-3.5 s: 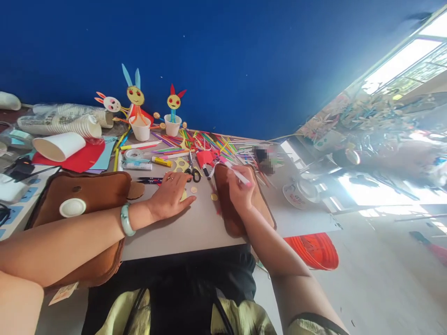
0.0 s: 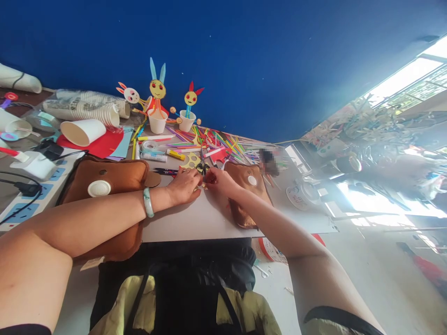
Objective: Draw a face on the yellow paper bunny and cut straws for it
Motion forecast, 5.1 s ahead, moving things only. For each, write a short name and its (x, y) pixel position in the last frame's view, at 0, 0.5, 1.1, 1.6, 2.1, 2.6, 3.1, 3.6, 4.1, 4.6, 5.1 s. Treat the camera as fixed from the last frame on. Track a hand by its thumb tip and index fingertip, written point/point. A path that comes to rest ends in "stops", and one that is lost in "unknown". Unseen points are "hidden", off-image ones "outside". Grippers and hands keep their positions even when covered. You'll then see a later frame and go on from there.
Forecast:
small round paper cutout: (204, 182) (188, 166) hidden hidden hidden hidden hidden hidden hidden hidden hidden
left hand: (198, 188)/(198, 185) (205, 203)/(204, 199) (206, 205)/(206, 201) (205, 205)/(205, 200) (207, 206)/(206, 200) (206, 206)/(205, 201) (206, 208)/(207, 201) (206, 209)/(208, 203) (207, 210)/(208, 204) (209, 230)/(203, 225) (214, 243)/(203, 235)
right hand: (207, 186)/(206, 182) (187, 171)/(192, 163) (157, 163)/(161, 160) (159, 162)/(160, 159) (157, 163)/(159, 158) (156, 161)/(159, 159) (168, 159)/(170, 158) (164, 164)/(167, 160) (159, 165)/(163, 164) (193, 174)/(193, 174) (192, 186)/(194, 180)

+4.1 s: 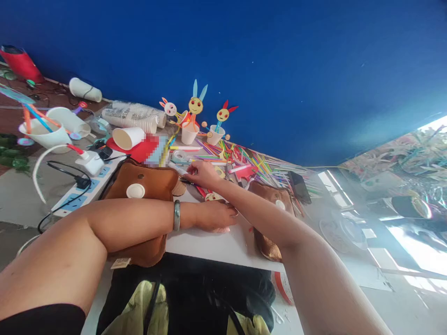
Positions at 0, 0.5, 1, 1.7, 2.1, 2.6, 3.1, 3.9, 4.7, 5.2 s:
yellow paper bunny face with red ears: (213, 197) (213, 197) (213, 203) (211, 206) (213, 204) (216, 199) (211, 207) (209, 204) (206, 202) (204, 198)
left hand: (228, 230)/(230, 224) (230, 254)/(224, 247) (236, 271)/(223, 258) (200, 182)/(202, 180) (206, 164)/(205, 159) (208, 160)/(208, 158) (209, 161)/(209, 161) (208, 191)/(208, 188) (203, 184)/(202, 183) (203, 184)/(202, 183)
right hand: (185, 175)/(189, 174) (218, 189)/(217, 189) (214, 201)/(217, 195) (213, 202)/(216, 201) (213, 206)/(214, 204) (221, 195)/(223, 197) (215, 209)/(213, 207) (216, 213)/(209, 210) (211, 222)/(207, 206) (209, 221)/(205, 202)

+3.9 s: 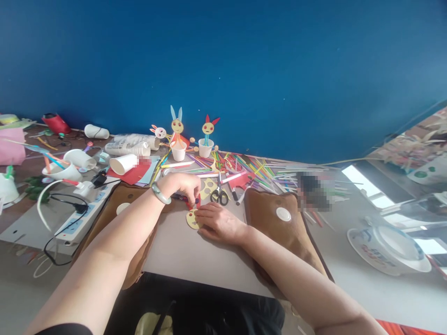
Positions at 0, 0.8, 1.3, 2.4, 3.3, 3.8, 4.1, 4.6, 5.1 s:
yellow paper bunny face with red ears: (193, 219) (189, 217) (188, 213) (180, 218) (187, 203) stops
left hand: (192, 205)/(194, 202) (186, 199)/(188, 197) (185, 198)/(187, 198) unknown
right hand: (200, 228)/(193, 225) (194, 238)/(192, 221) (193, 237)/(191, 217) (192, 250)/(186, 226) (196, 228)/(198, 225) (198, 225)/(198, 224) (198, 226)/(199, 225) (226, 196)/(225, 196) (287, 175)/(285, 176)

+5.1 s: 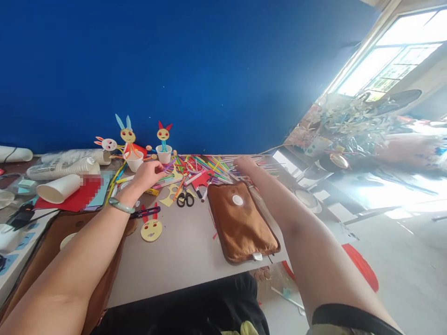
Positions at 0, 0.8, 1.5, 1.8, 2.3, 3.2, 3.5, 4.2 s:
long white straw: hidden (233, 140) (186, 177) (187, 183) (188, 173) (192, 170) (192, 165) (195, 166)
short purple straw: (166, 167) (167, 159) (175, 175) (186, 181) (186, 174) (185, 181) (184, 178) (184, 177)
left hand: (165, 173)/(163, 173) (166, 167)/(165, 169) (178, 176)/(177, 179) (187, 189)/(186, 188) (186, 186)/(183, 184) (186, 190)/(183, 189) (185, 188)/(183, 186) (188, 185)/(179, 188)
right hand: (236, 166)/(236, 167) (243, 125)/(243, 130) (200, 158)/(204, 166) (199, 160)/(203, 165) (187, 170)/(191, 173) (194, 164)/(197, 167) (187, 172)/(190, 171) (185, 174)/(192, 174)

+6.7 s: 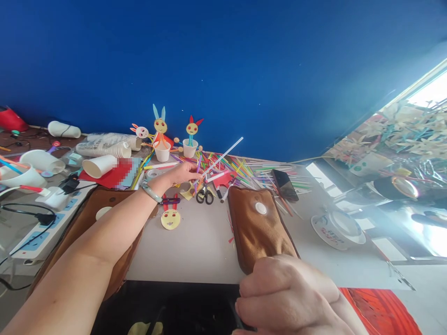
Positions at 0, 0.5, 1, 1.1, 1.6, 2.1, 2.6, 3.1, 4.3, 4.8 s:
long white straw: (219, 160) (219, 158) (219, 157) (219, 158) (220, 158) (223, 163) (225, 164) (214, 164) (203, 163) (201, 161)
short purple straw: (198, 168) (197, 168) (197, 167) (197, 168) (198, 166) (200, 169) (199, 168) (197, 165) (197, 158) (198, 156)
left hand: (203, 178)/(202, 178) (202, 179)/(203, 178) (203, 180)/(205, 178) (203, 179)/(205, 177) (207, 179)/(207, 176) (209, 183)/(205, 183) (209, 173)/(203, 181) (206, 178)/(204, 178) (202, 163)/(201, 168) (203, 165)/(201, 169)

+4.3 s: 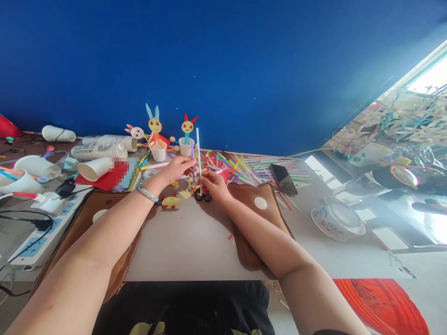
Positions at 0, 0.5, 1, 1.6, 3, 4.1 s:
long white straw: (199, 161) (197, 159) (196, 159) (195, 160) (195, 153) (195, 152)
right hand: (199, 176)/(200, 177) (197, 179)/(198, 178) (196, 180)/(196, 181) stops

